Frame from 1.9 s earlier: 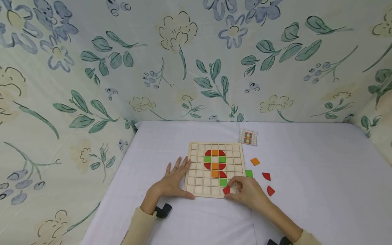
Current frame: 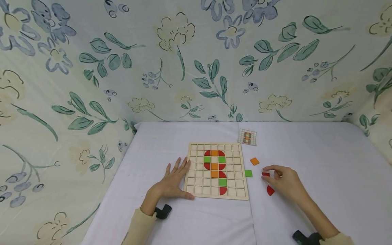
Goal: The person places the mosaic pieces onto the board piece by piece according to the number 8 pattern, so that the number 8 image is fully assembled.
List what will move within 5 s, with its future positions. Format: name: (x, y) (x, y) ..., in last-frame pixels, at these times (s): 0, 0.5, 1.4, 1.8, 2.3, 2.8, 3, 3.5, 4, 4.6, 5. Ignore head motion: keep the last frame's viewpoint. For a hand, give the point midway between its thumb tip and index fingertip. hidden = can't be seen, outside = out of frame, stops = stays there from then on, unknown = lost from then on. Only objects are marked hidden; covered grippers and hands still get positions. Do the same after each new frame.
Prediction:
orange square tile: (255, 161) (255, 161) (258, 165) (248, 168) (222, 188) (216, 190) stops
right hand: (266, 175) (262, 165) (265, 168) (255, 170) (227, 191) (220, 193) (220, 194) (219, 193) (235, 184) (272, 175) (272, 176)

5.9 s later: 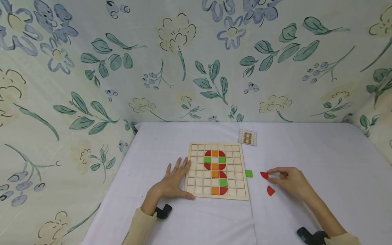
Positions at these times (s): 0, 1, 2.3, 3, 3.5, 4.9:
red quarter-circle tile: (265, 175) (221, 183) (208, 190) stops
right hand: (272, 178) (226, 187) (213, 193) (213, 192) (216, 190) (259, 175)

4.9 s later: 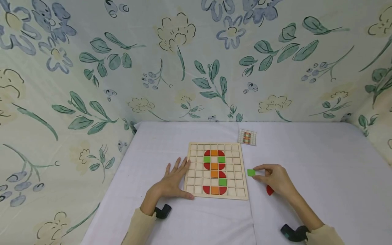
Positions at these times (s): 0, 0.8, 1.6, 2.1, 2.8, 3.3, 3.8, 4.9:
green square tile: (251, 172) (217, 177) (208, 182) stops
right hand: (258, 175) (221, 180) (213, 183) (211, 183) (260, 187) (270, 190) (275, 189) (269, 188)

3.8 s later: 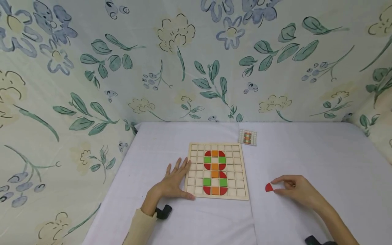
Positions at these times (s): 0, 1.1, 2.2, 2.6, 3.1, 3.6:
red quarter-circle tile: (269, 187) (265, 187) (213, 173) (210, 174) stops
right hand: (276, 189) (270, 188) (216, 175) (214, 175) stops

